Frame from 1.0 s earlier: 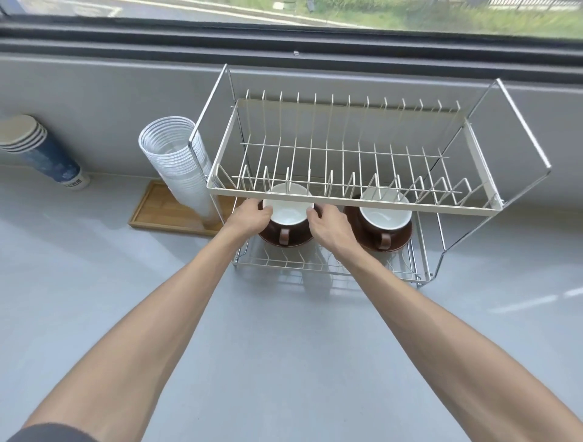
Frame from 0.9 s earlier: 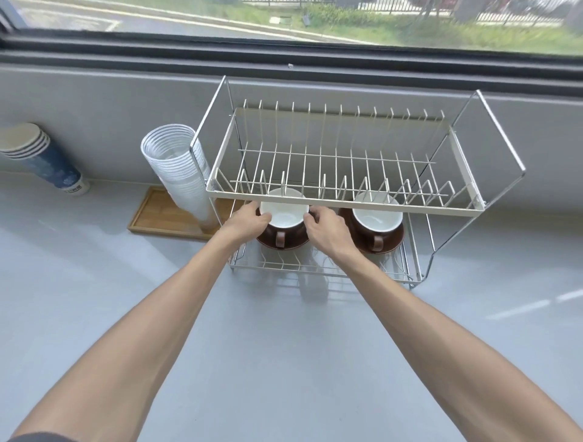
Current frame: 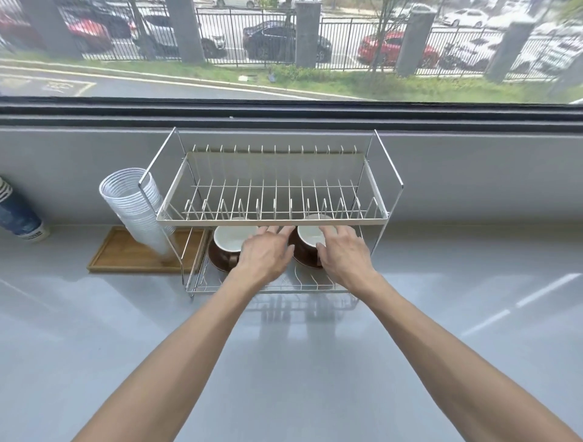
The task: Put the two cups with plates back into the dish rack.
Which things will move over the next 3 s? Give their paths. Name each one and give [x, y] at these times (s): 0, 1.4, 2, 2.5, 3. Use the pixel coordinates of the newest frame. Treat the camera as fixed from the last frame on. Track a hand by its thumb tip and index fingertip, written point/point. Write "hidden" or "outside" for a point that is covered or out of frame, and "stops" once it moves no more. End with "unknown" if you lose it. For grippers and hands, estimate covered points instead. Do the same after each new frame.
left hand: [293, 244]/[291, 223] [305, 242]/[288, 236] [289, 249]/[284, 246] [241, 252]/[243, 236] [217, 232]/[212, 240]
right hand: [323, 242]/[324, 231] [338, 237]/[338, 236] [319, 233]/[327, 238] [267, 242]/[276, 228] [253, 238]/[264, 236]

